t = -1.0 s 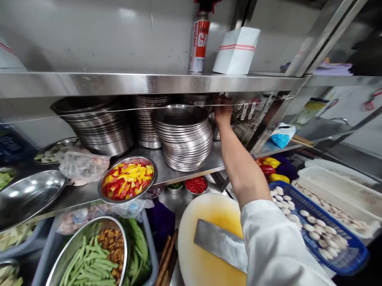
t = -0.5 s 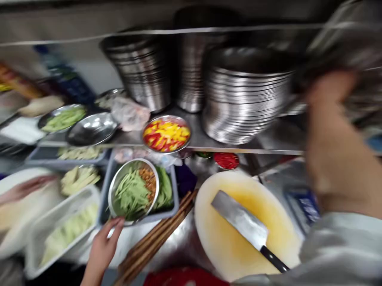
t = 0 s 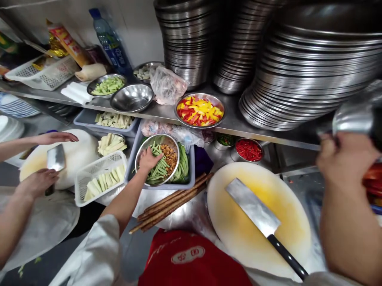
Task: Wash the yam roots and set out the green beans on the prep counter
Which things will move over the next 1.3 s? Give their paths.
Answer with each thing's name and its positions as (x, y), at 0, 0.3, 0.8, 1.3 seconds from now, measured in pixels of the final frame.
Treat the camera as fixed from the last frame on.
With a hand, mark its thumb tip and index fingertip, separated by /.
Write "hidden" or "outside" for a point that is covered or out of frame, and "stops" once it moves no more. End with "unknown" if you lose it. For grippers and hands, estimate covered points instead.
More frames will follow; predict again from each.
small steel bowl: hidden (312, 172) (216, 205) (220, 202)
left hand: (162, 155)/(150, 148) (163, 150)/(150, 151) (160, 155)/(150, 151) (152, 152)/(146, 146)

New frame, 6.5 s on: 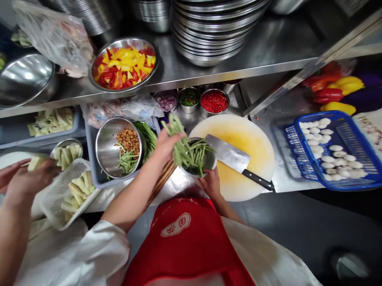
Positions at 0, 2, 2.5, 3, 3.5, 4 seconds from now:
bunch of green beans: (179, 141) (198, 157) stops
left hand: (181, 134)/(177, 130) (132, 158)/(129, 156) (132, 163)/(128, 154) unknown
right hand: (200, 175)/(203, 172) (202, 174)/(207, 170) (202, 175)/(207, 170) (202, 175)/(207, 171) (203, 175)/(205, 170) (206, 168)/(207, 160)

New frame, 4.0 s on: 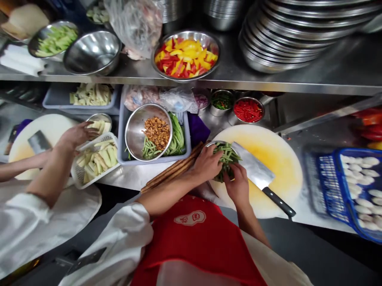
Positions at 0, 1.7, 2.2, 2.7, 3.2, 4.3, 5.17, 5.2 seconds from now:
left hand: (219, 162)/(222, 153) (149, 144)/(149, 141) (148, 145)/(148, 141) (153, 148)/(152, 141) (159, 145)/(153, 138) (186, 147)/(189, 144) (144, 143)/(146, 145) (146, 144)/(147, 145)
right hand: (227, 174)/(229, 166) (197, 166)/(197, 161) (197, 167)/(195, 162) (195, 168)/(193, 163) (198, 168)/(196, 164) (224, 163)/(228, 158) (229, 166)/(232, 163) (230, 166)/(232, 164)

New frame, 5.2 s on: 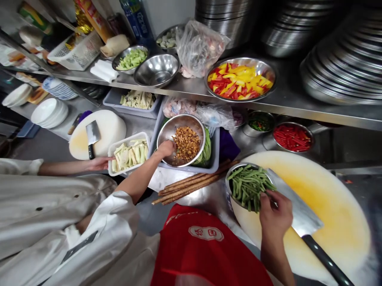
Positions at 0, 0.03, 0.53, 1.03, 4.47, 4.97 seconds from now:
small steel bowl: (251, 187) (251, 187) (251, 187) (251, 187) hidden (262, 200)
bunch of green beans: (250, 186) (250, 186) (250, 186) (250, 186) (255, 185) (262, 199)
left hand: (173, 148)/(174, 150) (175, 149)/(174, 150) (177, 151)/(175, 149) (172, 161)/(173, 159) (278, 203)/(267, 184) (261, 178)/(255, 169)
right hand: (264, 194)/(266, 192) (264, 194)/(266, 192) (264, 197)/(266, 195) (269, 208)/(269, 206) unknown

